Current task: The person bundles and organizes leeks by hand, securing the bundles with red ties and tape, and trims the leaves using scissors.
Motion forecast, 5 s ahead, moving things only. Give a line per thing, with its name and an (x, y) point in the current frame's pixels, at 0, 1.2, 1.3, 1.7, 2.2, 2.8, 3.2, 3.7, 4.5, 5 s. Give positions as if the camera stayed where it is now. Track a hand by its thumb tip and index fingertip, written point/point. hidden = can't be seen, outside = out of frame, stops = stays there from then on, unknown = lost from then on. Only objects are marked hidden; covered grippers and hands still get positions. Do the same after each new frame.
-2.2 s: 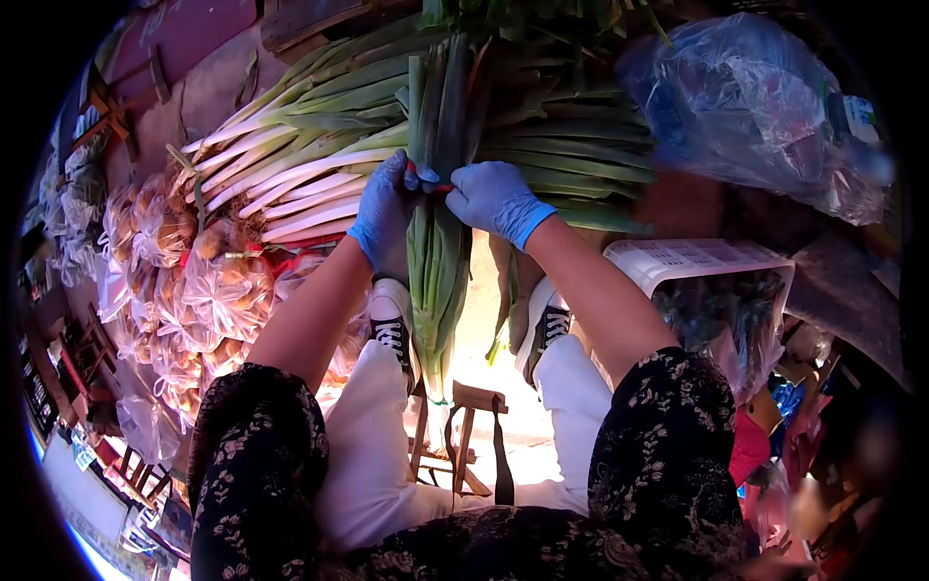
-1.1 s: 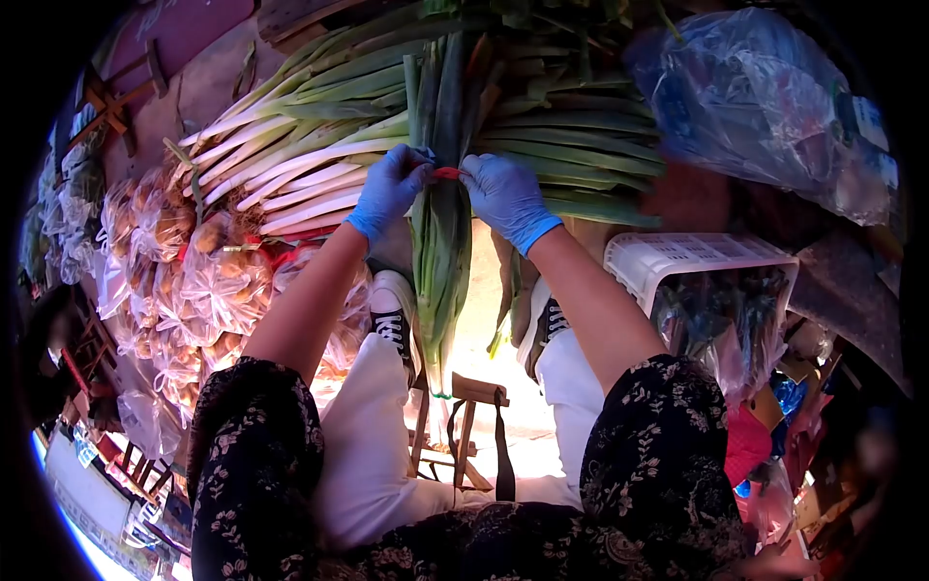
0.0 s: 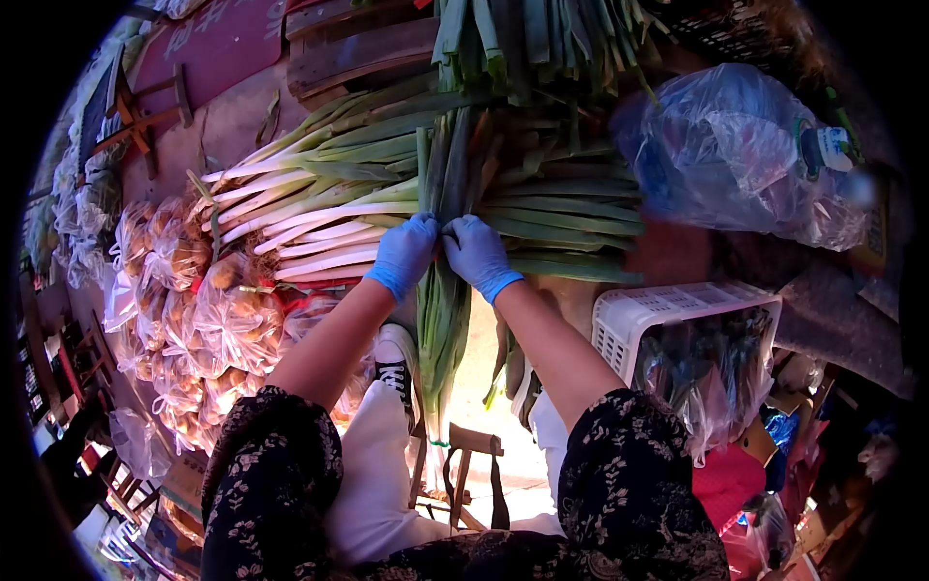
leek bundle with green tape and red tie: (443, 298) (443, 302) (444, 304) (445, 304) (444, 304) (443, 305) (441, 307) (439, 339) outside hidden
red ribbon tie: hidden (439, 240) (439, 241) (440, 240) (438, 240) (437, 241) (442, 240) (453, 278) outside hidden
left hand: (437, 238)/(435, 225) (440, 243)/(421, 240) (440, 243)/(421, 240) (438, 244)/(423, 240) (430, 256)/(417, 246) (430, 252)/(431, 254) (417, 268)/(425, 269) (451, 336)/(448, 302) outside (212, 537)/(359, 416)
right hand: (445, 236)/(450, 232) (445, 238)/(442, 233) (444, 241)/(443, 233) (450, 242)/(451, 232) (456, 239)/(455, 230) (454, 238)/(455, 226) (453, 269)/(476, 267) (446, 308)/(443, 295) outside unknown

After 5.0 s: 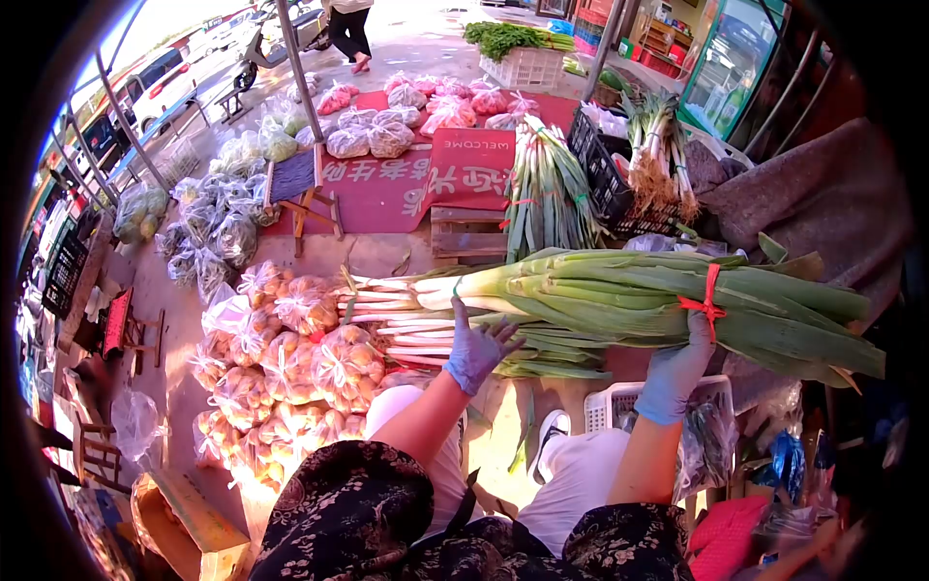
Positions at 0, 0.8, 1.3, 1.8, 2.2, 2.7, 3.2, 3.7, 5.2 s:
leek bundle with green tape and red tie: (595, 295) (535, 271) (604, 116) hidden hidden outside (394, 16) (412, 34) (459, 86)
red ribbon tie: (708, 305) (616, 306) (743, 213) (803, 60) (792, 43) outside (496, 29) (463, 49) (453, 128)
left hand: (452, 301)/(494, 323) (464, 284)/(475, 290) (525, 116)/(537, 187) outside outside outside (363, 43)/(373, 59) (395, 47)/(400, 58) (458, 89)/(455, 94)
right hand: (694, 313)/(701, 294) (611, 326)/(593, 326) (739, 251)/(694, 259) (807, 94)/(755, 96) (794, 84)/(751, 79) (701, 34)/(660, 44) (493, 35)/(482, 53) (459, 60)/(451, 75) (445, 152)/(442, 150)

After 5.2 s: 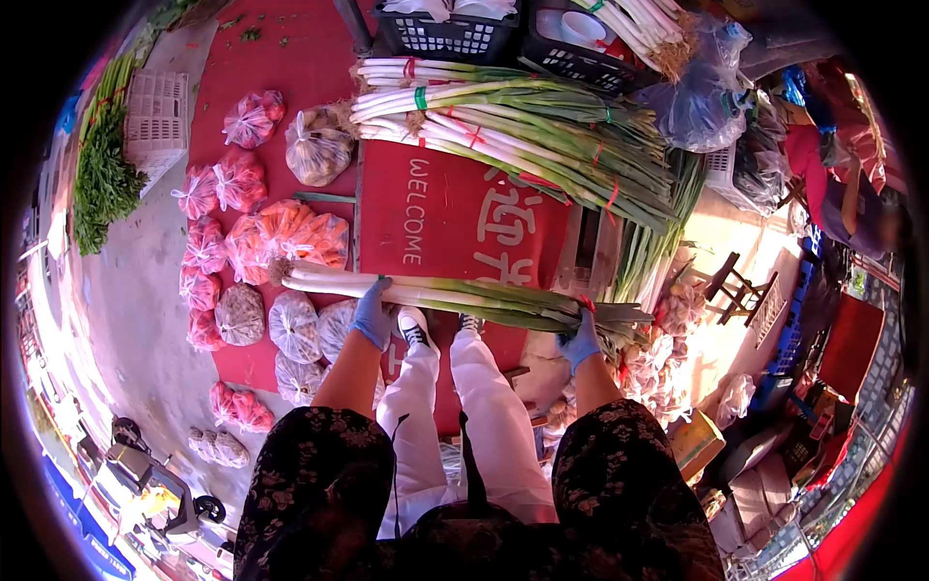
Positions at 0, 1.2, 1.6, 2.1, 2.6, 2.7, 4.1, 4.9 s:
leek bundle with green tape and red tie: (464, 298) (454, 222) (445, 217) stops
leek bundle with red ties: hidden (487, 203) (458, 199) stops
leek bundle with green tape bands: (493, 97) (493, 97) (480, 92) (472, 171) (461, 186) (452, 194) stops
leek bundle with red ties: hidden (485, 118) (485, 118) (485, 118) (485, 118) (483, 133) (459, 290) (451, 258)
left hand: (386, 280)/(387, 280) (408, 204)/(412, 205) (397, 206)/(404, 202) (390, 194)/(401, 194) (399, 180)/(400, 178) (422, 184)/(415, 169) (353, 276)/(367, 277) (398, 244)/(406, 255)
right hand: (583, 306)/(571, 307) (475, 202)/(471, 175) (434, 110)/(429, 87) (460, 164)/(453, 154) (454, 187)/(455, 176) (455, 156)/(461, 131) (402, 303)/(403, 279) (447, 264)/(456, 244)

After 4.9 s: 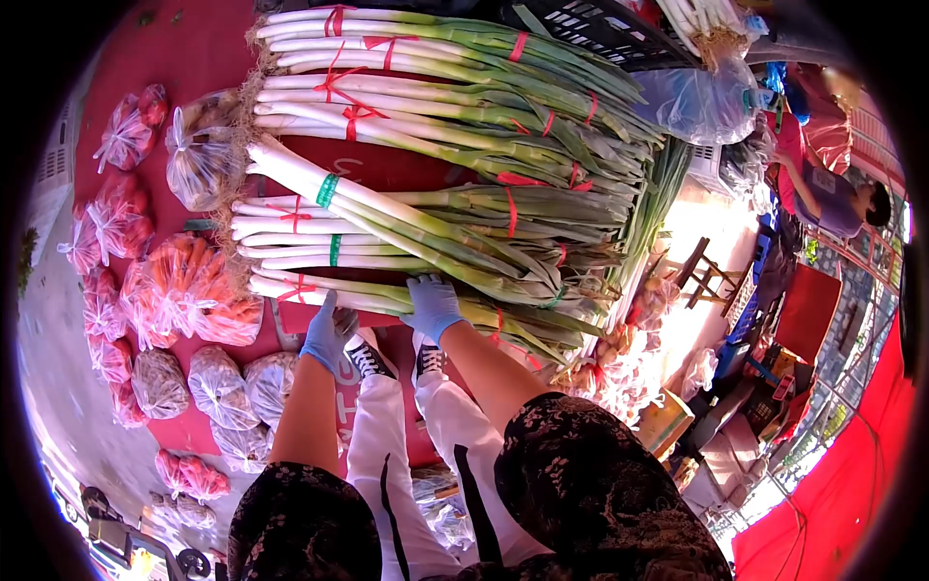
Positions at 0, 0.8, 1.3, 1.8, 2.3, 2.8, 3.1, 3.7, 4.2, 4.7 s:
leek bundle with red ties: (406, 301) (401, 275) (398, 281) (398, 281) (398, 281) (398, 281) (398, 281) (398, 281) (393, 280) (425, 289)
leek bundle with red ties: (436, 145) (436, 145) (430, 134) (420, 145) (414, 132) (404, 123) (405, 110) (409, 113) (415, 106) (415, 106)
left hand: (330, 291)/(342, 301) (350, 257)/(381, 269) (372, 227)/(373, 202) (349, 152)/(366, 115) (360, 129)/(378, 108) (359, 127)/(376, 106) (354, 127)/(374, 108) (296, 180)/(289, 161) (305, 288)/(289, 278) (376, 294)/(363, 272)
right hand: (404, 315)/(414, 283) (413, 282)/(417, 258) (447, 154)/(448, 131) (433, 158)/(434, 140) (438, 136)/(442, 122) (435, 140)/(443, 119) (424, 158)/(450, 121) (434, 153)/(452, 126) (417, 299)/(411, 273) (493, 311)/(486, 276)

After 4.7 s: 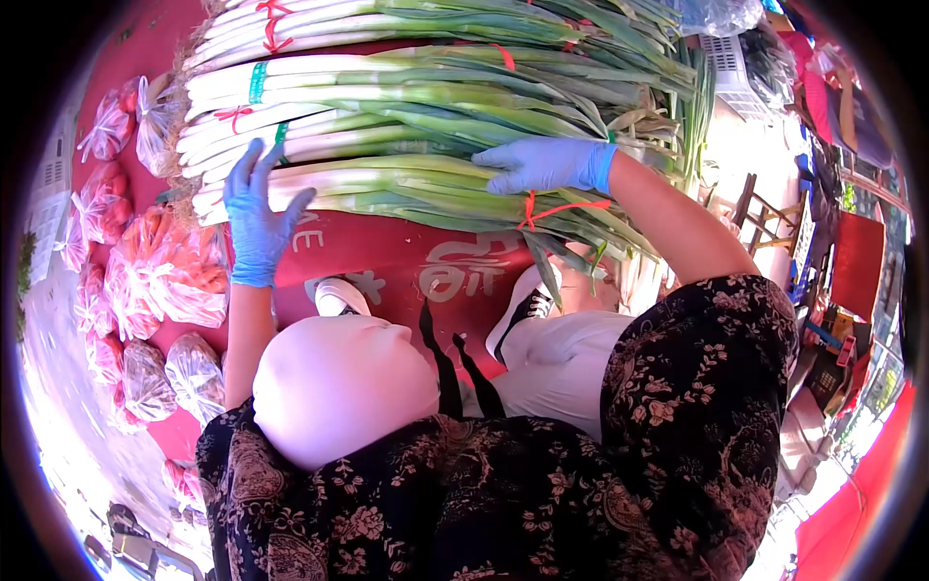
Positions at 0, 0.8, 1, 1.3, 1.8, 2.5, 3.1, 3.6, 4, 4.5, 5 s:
leek bundle with red ties: (399, 61) (399, 61) (399, 61) (399, 61) (399, 61) (399, 61) (368, 108) (395, 66) (403, 61) (433, 57) (459, 54)
leek bundle with green tape bands: (377, 90) (377, 90) (407, 102) (402, 149) (378, 170) (399, 178) stops
leek bundle with red ties: (392, 189) (393, 220) stops
left hand: (310, 188)/(281, 145) (332, 147)/(342, 75) (320, 116)/(337, 41) (315, 174)/(324, 100) (339, 197)/(325, 131) (344, 115)/(331, 43) (334, 131)/(353, 73) (336, 105)/(326, 52) (323, 94)/(322, 55) (347, 92)/(354, 56) (510, 74)/(530, 48)
right hand: (494, 195)/(481, 158) (469, 152)/(477, 73) (485, 139)/(493, 64) (506, 188)/(503, 117) (476, 81)/(481, 38) (506, 132)/(505, 94) (504, 131)/(489, 57) (515, 115)/(508, 67) (579, 73)/(580, 71) (490, 69)/(535, 23) (614, 75)/(619, 54)

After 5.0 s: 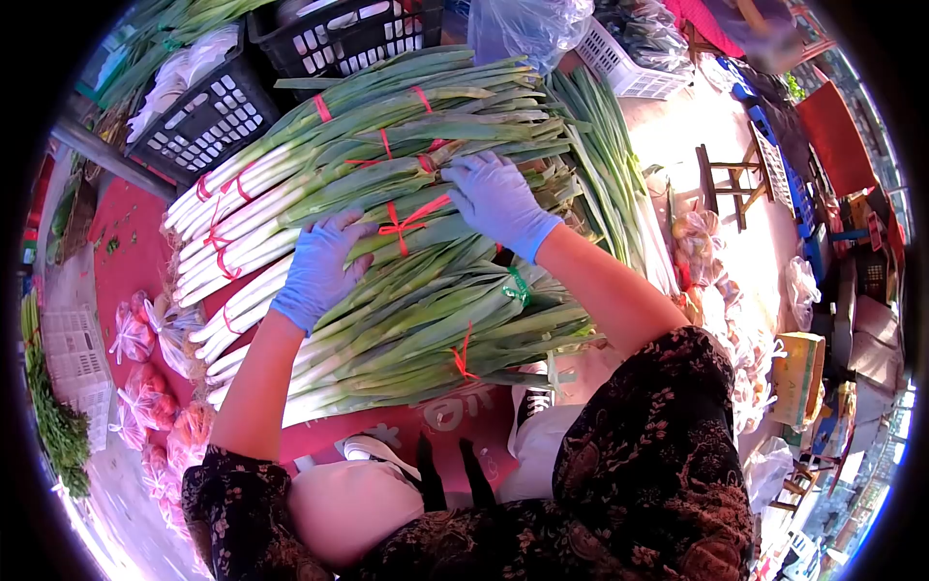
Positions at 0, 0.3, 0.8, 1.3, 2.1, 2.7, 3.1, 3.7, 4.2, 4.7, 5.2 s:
withered leek leaf scrap: hidden hidden hidden (488, 152) (649, 378) hidden hidden hidden hidden hidden hidden
bunch of untied leeks: hidden hidden hidden hidden (643, 272) (643, 272) (646, 265) (676, 268) (705, 251) (569, 278) (553, 277)
left hand: (366, 257)/(370, 226) (408, 192)/(407, 162) (428, 175)/(436, 155) (484, 180)/(480, 152) (636, 334)/(638, 327) (619, 287)/(622, 287) (615, 290)/(619, 289) (621, 271)/(613, 280) (611, 209)/(629, 214) (448, 208)/(469, 182) (466, 258)/(465, 212)
right hand: (452, 195)/(448, 170) (449, 159)/(447, 148) (451, 175)/(451, 170) (532, 147)/(526, 134) (626, 368)/(631, 363) (614, 310)/(638, 281) (610, 306)/(636, 290) (642, 326)/(634, 303) (661, 349)/(648, 314) (603, 344)/(582, 303) (596, 332)/(568, 308)

